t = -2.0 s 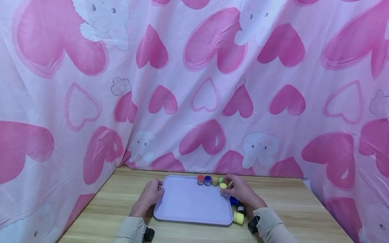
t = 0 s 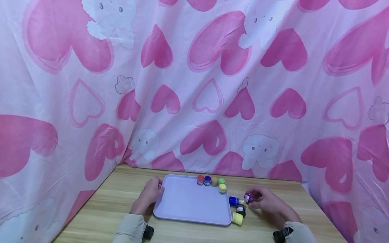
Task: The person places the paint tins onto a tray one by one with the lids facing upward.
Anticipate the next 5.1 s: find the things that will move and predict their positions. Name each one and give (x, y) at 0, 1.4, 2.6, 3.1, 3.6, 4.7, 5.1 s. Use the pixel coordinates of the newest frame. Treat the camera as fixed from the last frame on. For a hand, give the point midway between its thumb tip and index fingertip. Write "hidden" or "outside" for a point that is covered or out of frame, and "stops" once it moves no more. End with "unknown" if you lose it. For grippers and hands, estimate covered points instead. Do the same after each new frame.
purple-lidded paint tin: (248, 198) (239, 188) (221, 184) (217, 184) stops
right hand: (249, 202) (241, 191) (220, 186) (215, 187) (213, 188) (218, 187) (226, 189)

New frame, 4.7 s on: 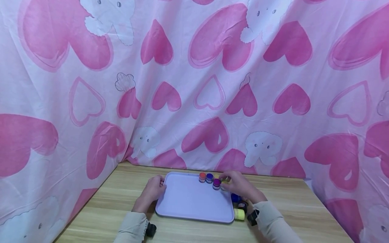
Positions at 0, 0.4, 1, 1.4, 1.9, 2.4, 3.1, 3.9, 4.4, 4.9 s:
blue-lidded paint tin: (236, 198) (236, 198) (236, 198) (236, 197) (236, 197) (236, 196) (234, 194) (233, 190) (230, 186) (223, 183)
right hand: (220, 184) (228, 187) (234, 195) (235, 199) (235, 198) (235, 195) (233, 193) (233, 190) (228, 186) (221, 183)

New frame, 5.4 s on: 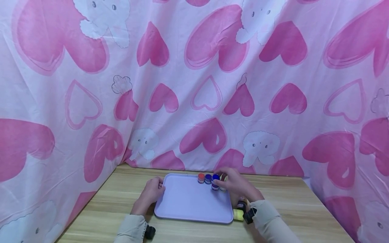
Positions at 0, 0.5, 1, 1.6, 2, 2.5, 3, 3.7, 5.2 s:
blue-lidded paint tin: (216, 180) (209, 179) (207, 181) (208, 184) stops
right hand: (214, 181) (208, 180) (206, 183) (206, 185) (207, 185) (212, 181) (225, 183) (237, 190) (240, 196)

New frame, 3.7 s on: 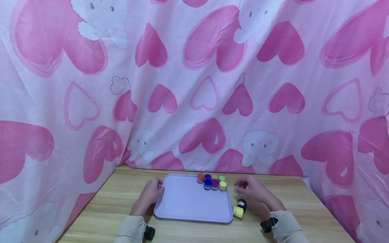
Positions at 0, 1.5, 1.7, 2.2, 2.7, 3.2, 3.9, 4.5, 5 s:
ochre-lidded paint tin: (240, 196) (240, 196) (240, 197) (239, 197) (239, 195) (238, 193) (236, 191) (231, 186) (222, 184)
right hand: (236, 190) (239, 196) (240, 197) (240, 197) (239, 194) (238, 191) (235, 189) (231, 185) (221, 184)

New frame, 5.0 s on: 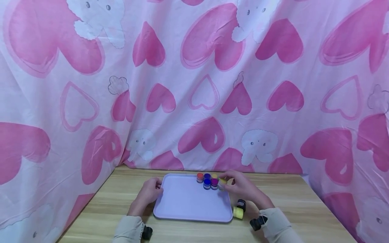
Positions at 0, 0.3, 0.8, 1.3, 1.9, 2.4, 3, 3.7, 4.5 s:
ochre-lidded paint tin: (222, 183) (216, 180) (209, 178) (201, 179) (200, 180) stops
right hand: (221, 184) (214, 181) (207, 178) (199, 181) (198, 182) (198, 184) (198, 184) (198, 185) (210, 176)

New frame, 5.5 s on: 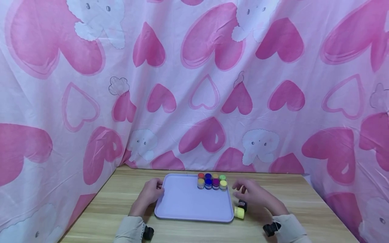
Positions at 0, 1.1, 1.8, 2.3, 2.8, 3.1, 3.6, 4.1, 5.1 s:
black-lidded paint tin: (243, 205) (241, 205) (237, 197) (230, 191) (226, 191) stops
right hand: (234, 194) (238, 203) (234, 196) (228, 190) (224, 191) (223, 192) (223, 194) (223, 194) (231, 206)

